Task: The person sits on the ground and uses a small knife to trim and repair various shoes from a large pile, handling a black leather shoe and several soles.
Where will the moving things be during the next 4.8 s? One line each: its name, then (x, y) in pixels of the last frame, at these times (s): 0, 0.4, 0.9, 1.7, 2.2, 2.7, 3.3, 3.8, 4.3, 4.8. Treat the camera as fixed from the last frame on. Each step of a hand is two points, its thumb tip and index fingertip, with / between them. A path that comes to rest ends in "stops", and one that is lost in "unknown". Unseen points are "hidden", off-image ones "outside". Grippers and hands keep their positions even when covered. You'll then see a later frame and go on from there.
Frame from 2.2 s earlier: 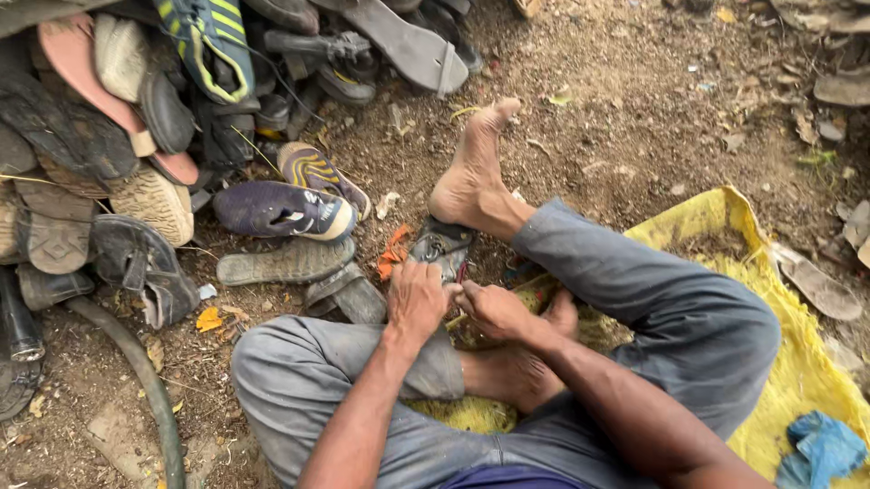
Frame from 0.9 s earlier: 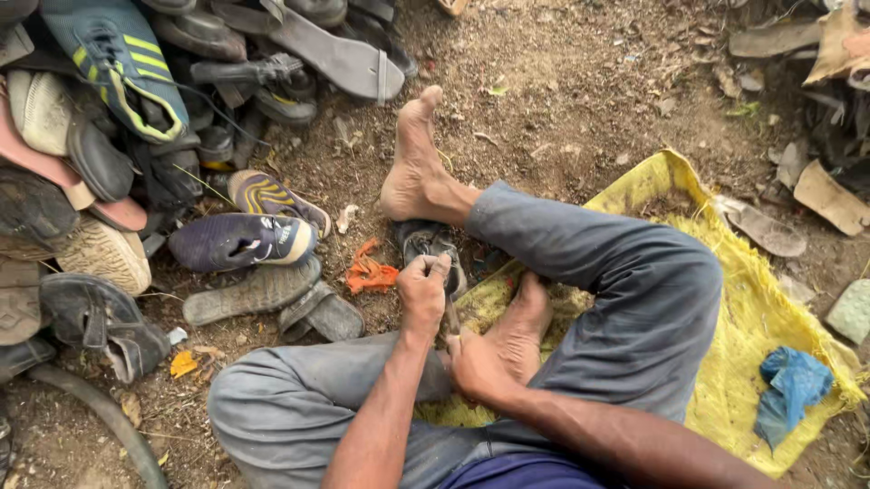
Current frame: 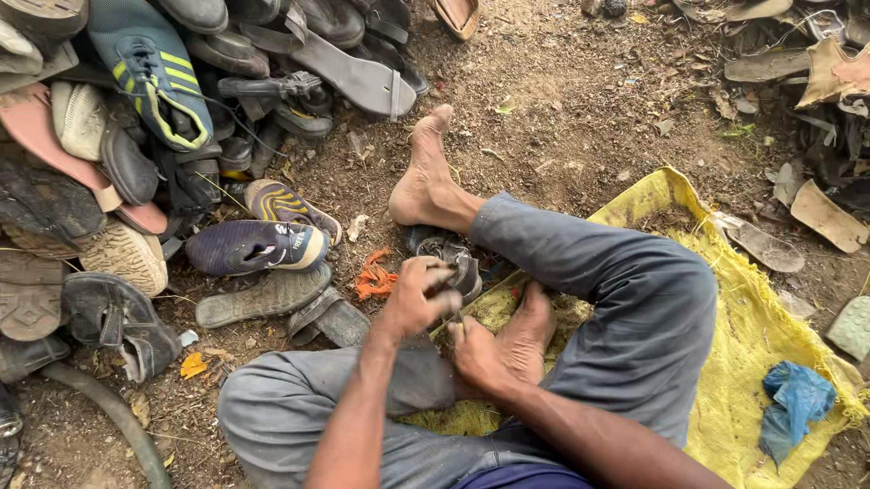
small knife with yellow handle: (454, 321) (473, 300) (453, 267) (438, 302) (427, 328) (449, 279) (455, 303) (453, 321) (428, 320) hidden
black leather shoe: (446, 265) (417, 278) (406, 270) (418, 257) (416, 264) (402, 248) (405, 262) (403, 266) (378, 277) (362, 279)
left hand: (442, 285)/(439, 273) (458, 293)/(457, 288) (440, 246)/(432, 250) (408, 236)/(413, 241) (421, 258)/(402, 247) (425, 239)/(390, 242) (421, 247)/(397, 259) (413, 249)/(398, 267) (375, 259)/(378, 251) (356, 258)/(337, 277)
right hand: (452, 322)/(456, 329) (469, 303)/(474, 316) (457, 285)/(465, 293) (437, 318)/(441, 330) (428, 334)/(431, 347) (451, 285)/(452, 287) (456, 304)/(460, 309) (455, 330)/(457, 327) (436, 331)/(440, 338) (403, 256)/(386, 239)

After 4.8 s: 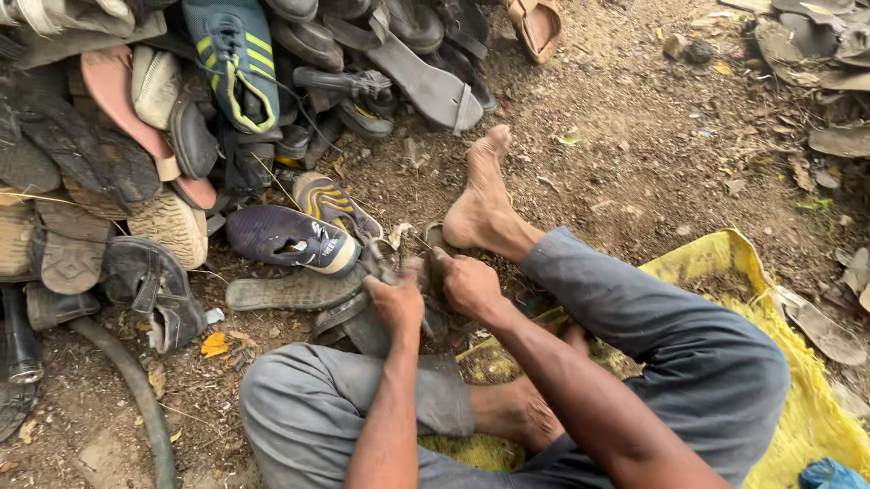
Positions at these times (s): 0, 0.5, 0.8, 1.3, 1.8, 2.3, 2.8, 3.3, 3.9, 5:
small knife with yellow handle: hidden hidden hidden (444, 294) (466, 325) (447, 293) (428, 261) (388, 243) hidden (519, 253)
black leather shoe: (405, 283) (418, 278) (417, 287) (417, 303) (412, 317) (373, 320) (392, 298) (393, 282) (671, 143) hidden
left hand: (404, 261)/(380, 275) (428, 280)/(381, 272) (418, 287)/(387, 288) (413, 298)/(372, 303) (407, 313)/(377, 318) (379, 317)/(352, 325) (399, 292)/(360, 292) (405, 287)/(367, 280) (429, 291)/(427, 298) (317, 332)/(319, 332)
right hand: (452, 268)/(437, 248) (461, 303)/(452, 277) (461, 320)/(447, 295) (471, 328)/(448, 294) (500, 354)/(471, 316) (482, 370)/(477, 365) (446, 268)/(435, 243) (398, 267)/(410, 255) (484, 231)/(492, 214) (517, 288)/(519, 279)

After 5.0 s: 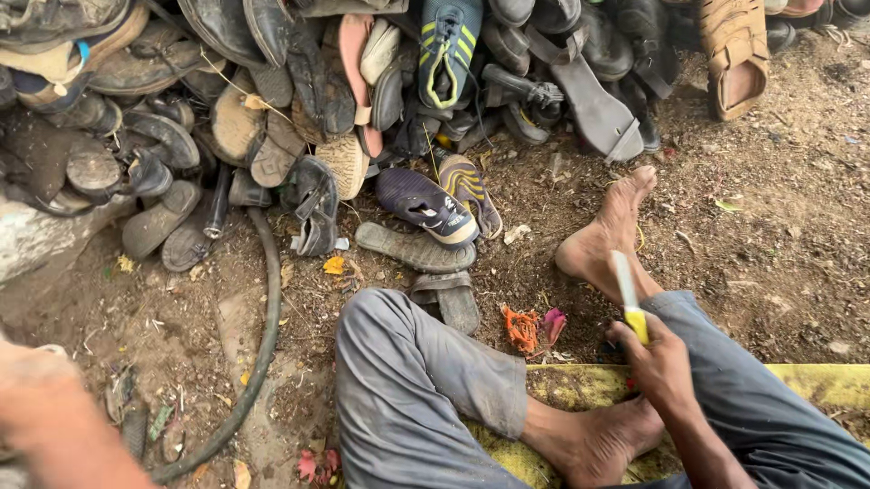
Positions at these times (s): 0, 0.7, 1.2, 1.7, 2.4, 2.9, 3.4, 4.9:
small knife with yellow handle: (629, 296) (604, 315) (625, 310) (603, 308) (563, 283) (558, 282) (551, 279) (500, 362)
dusty grey strap sandal: (415, 247) (397, 218) (501, 290) (532, 289) (527, 277) (529, 270) (531, 267) (526, 262)
purple sneaker with white sole: (426, 206) (420, 182) (424, 209) stops
left hand: (427, 286)/(427, 288) (443, 215)/(434, 215) (545, 239)/(544, 212) (533, 297)/(545, 299) (552, 288)/(545, 291) (547, 279)/(546, 284) (541, 269)/(542, 268) (504, 236)/(512, 238)
right hand: (616, 327)/(619, 321) (604, 339)/(608, 329) (620, 335)/(621, 329) (600, 334)/(601, 327) (563, 307)/(574, 311) (556, 303)/(565, 316) (551, 298)/(553, 313) (584, 207)/(643, 182)

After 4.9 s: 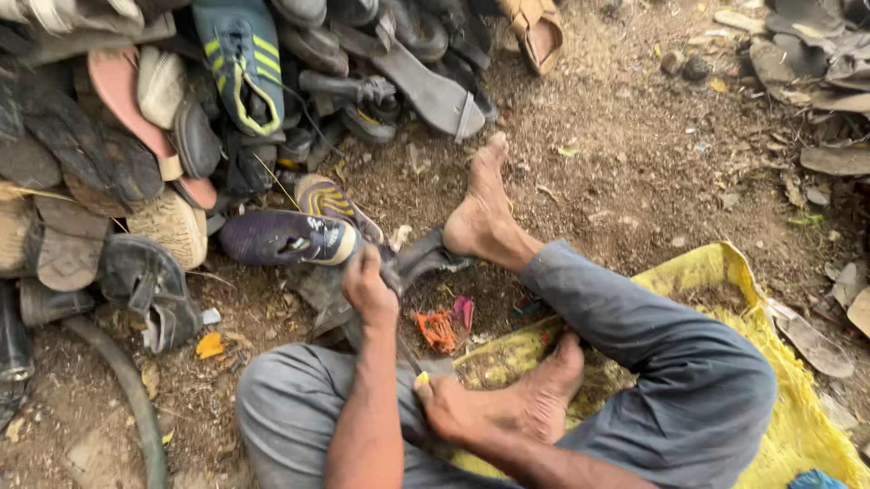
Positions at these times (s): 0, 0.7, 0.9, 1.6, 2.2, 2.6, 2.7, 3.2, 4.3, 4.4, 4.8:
small knife with yellow handle: (420, 375) (496, 291) (511, 293) (499, 328) (513, 292) (475, 331) (476, 327) (473, 354) (467, 320) (448, 310) (449, 264)
dusty grey strap sandal: (411, 261) (456, 281) (463, 289) (475, 299) (465, 301) (464, 297) (462, 293) (459, 290) (444, 302) (443, 298) (435, 307)
left hand: (377, 245)/(387, 243) (456, 327)/(465, 319) (477, 336)/(484, 328) (501, 331)/(466, 301) (475, 324)/(473, 313) (459, 305)/(449, 302) (465, 308)/(449, 306) (464, 306)/(451, 321) (399, 297)/(412, 298) (399, 299)/(412, 301) (404, 311)/(404, 308)
right hand: (444, 189)/(489, 146) (495, 314)/(491, 331) (514, 314)/(502, 321) (507, 317)/(503, 314) (522, 313)/(517, 306) (485, 344)/(485, 346) (481, 335)/(482, 338) (479, 377)/(485, 375) (467, 341)/(470, 336) (459, 330)/(460, 321) (446, 290)/(444, 294)

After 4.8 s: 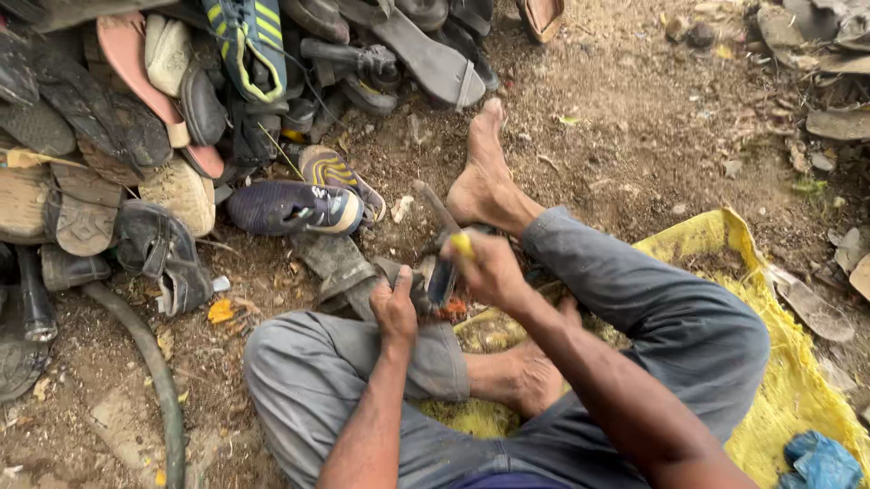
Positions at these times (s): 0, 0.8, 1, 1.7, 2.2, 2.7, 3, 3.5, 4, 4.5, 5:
small knife with yellow handle: (450, 225) (674, 221) (566, 249) (515, 306) (490, 328) (473, 331) (457, 328) (455, 310) (470, 310) (540, 285) (556, 282)
dusty grey strap sandal: (438, 276) (459, 269) (468, 262) (477, 247) (477, 253) (477, 257) (477, 252) (482, 266) (486, 259) (484, 261) (423, 258)
left hand: (407, 279)/(407, 277) (439, 322)/(438, 320) (451, 314)/(453, 311) (496, 275)/(500, 267) (499, 285)/(494, 276) (492, 280)/(492, 275) (481, 271)/(474, 268) (492, 250)/(482, 254) (493, 232)/(487, 237) (463, 280)/(467, 279) (460, 245)/(467, 238)
right hand: (447, 250)/(445, 255) (665, 215)/(660, 243) (558, 268)/(552, 256) (527, 320)/(521, 330) (491, 347)/(494, 344) (473, 340)/(476, 347) (455, 338)/(458, 334) (448, 311)/(454, 319) (462, 328)/(463, 337) (536, 300)/(526, 306) (548, 300)/(537, 304)

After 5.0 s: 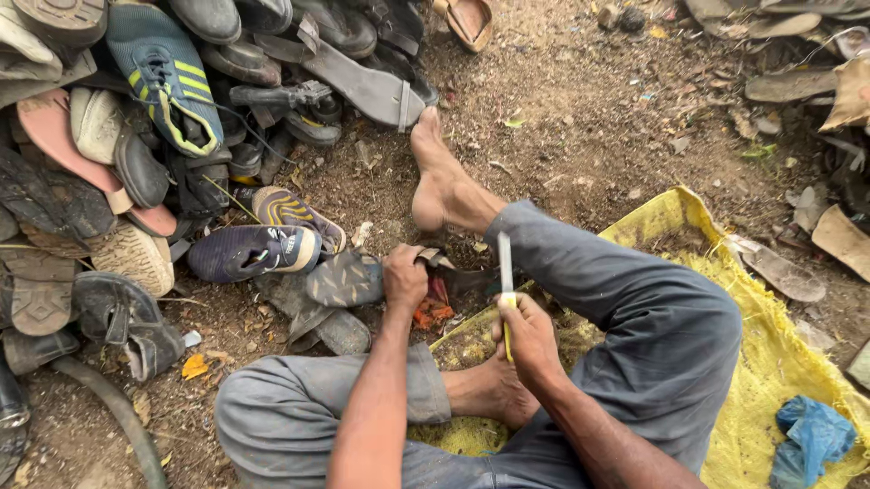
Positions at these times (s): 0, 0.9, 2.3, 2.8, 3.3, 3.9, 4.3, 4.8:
small knife with yellow handle: (507, 283) (434, 272) (423, 303) (450, 282) (430, 280) (419, 300) (404, 361) (469, 346)
dusty grey strap sandal: (381, 277) (362, 264) (362, 271) (396, 262) (389, 259) (392, 252) (377, 259) (395, 260)
left hand: (416, 258)/(423, 251) (403, 247)/(407, 248) (389, 295)/(386, 281) (430, 287)/(407, 280) (410, 270)/(404, 269) (395, 269)/(392, 267) (355, 256)/(358, 253) (391, 306)/(395, 300)
right hand: (501, 302)/(492, 307) (440, 287)/(443, 293) (430, 309)/(428, 314) (455, 289)/(455, 289) (433, 289)/(440, 294) (422, 314)/(426, 307) (408, 356)/(409, 366) (462, 348)/(467, 357)

